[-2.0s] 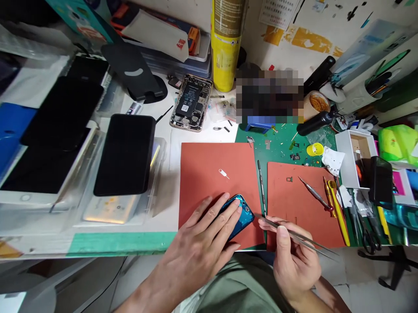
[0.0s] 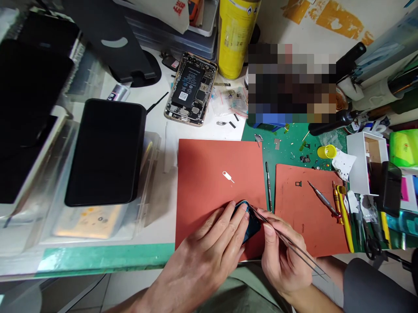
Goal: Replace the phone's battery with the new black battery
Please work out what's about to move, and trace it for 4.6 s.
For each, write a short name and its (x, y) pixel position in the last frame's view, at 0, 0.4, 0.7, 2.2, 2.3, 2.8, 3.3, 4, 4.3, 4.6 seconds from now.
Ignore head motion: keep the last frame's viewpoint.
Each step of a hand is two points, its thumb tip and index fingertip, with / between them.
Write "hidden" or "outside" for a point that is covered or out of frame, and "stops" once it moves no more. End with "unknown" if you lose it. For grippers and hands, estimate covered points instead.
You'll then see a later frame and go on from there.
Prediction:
long silver tweezers: (289, 243) (286, 244) (285, 246) (288, 262) (288, 263) (291, 264) (296, 263) (297, 273) (294, 274) (298, 276)
right hand: (263, 230)/(267, 222) (260, 230)/(263, 222) (259, 229)/(260, 219) (269, 238)/(266, 233) (269, 238)/(266, 234) (269, 241)/(269, 236) (274, 244)/(276, 240) (272, 247)/(273, 240) (272, 248)/(273, 240) (277, 250)/(277, 244)

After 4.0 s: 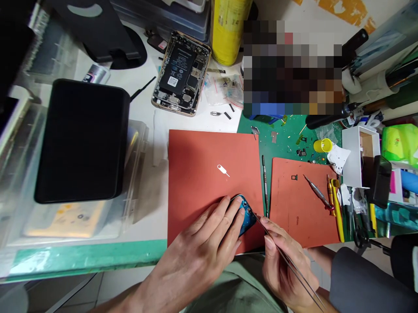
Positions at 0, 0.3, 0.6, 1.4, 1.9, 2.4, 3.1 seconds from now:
long silver tweezers: (291, 265) (289, 267) (293, 268) (291, 270) (289, 273) (290, 274) (291, 276)

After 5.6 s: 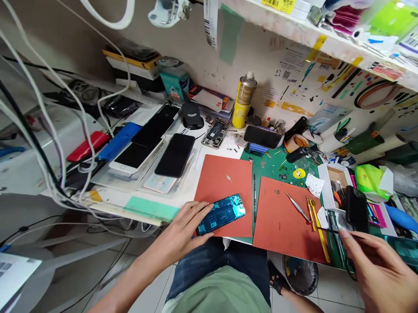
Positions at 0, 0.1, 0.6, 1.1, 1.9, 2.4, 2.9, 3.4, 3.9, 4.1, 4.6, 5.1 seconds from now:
thin black pry tool: hidden (312, 230) (267, 200) (267, 201) (263, 200) (255, 199) (254, 199) (245, 200) (237, 200) (238, 201) (233, 205) (232, 210)
left hand: (209, 230)/(215, 206) (209, 229)/(217, 206) (212, 229)/(219, 210) (212, 228)/(219, 210) (212, 228)/(220, 210) (212, 228)/(220, 210) (212, 229)/(219, 211) (212, 232)/(213, 210) (212, 231)/(212, 210) (212, 232)/(211, 210) (209, 234)/(204, 212) (208, 235)/(204, 213)

